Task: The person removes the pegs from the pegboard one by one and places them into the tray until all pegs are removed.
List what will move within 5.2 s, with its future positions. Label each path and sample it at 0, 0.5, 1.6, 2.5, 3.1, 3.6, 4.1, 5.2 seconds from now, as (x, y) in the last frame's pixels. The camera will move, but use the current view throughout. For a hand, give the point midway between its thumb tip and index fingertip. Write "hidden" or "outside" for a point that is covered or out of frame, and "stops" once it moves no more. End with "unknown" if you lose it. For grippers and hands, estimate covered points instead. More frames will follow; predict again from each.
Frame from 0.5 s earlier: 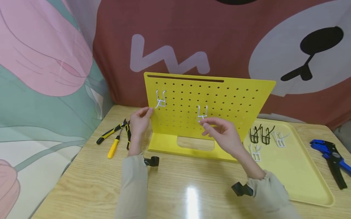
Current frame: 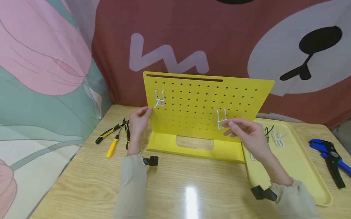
white wire peg hook: (222, 120) (249, 132) (267, 154) stops
right hand: (228, 125) (261, 129) (274, 148) (275, 140) (218, 144) (173, 133) (155, 109) (155, 107)

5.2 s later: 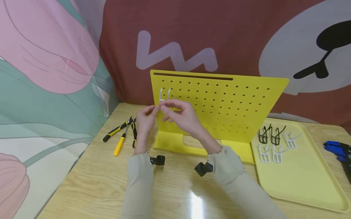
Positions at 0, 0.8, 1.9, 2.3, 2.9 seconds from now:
white wire peg hook: (165, 99) (189, 110) (257, 132) (302, 144) (299, 162)
right hand: (162, 107) (190, 114) (269, 130) (314, 140) (308, 156)

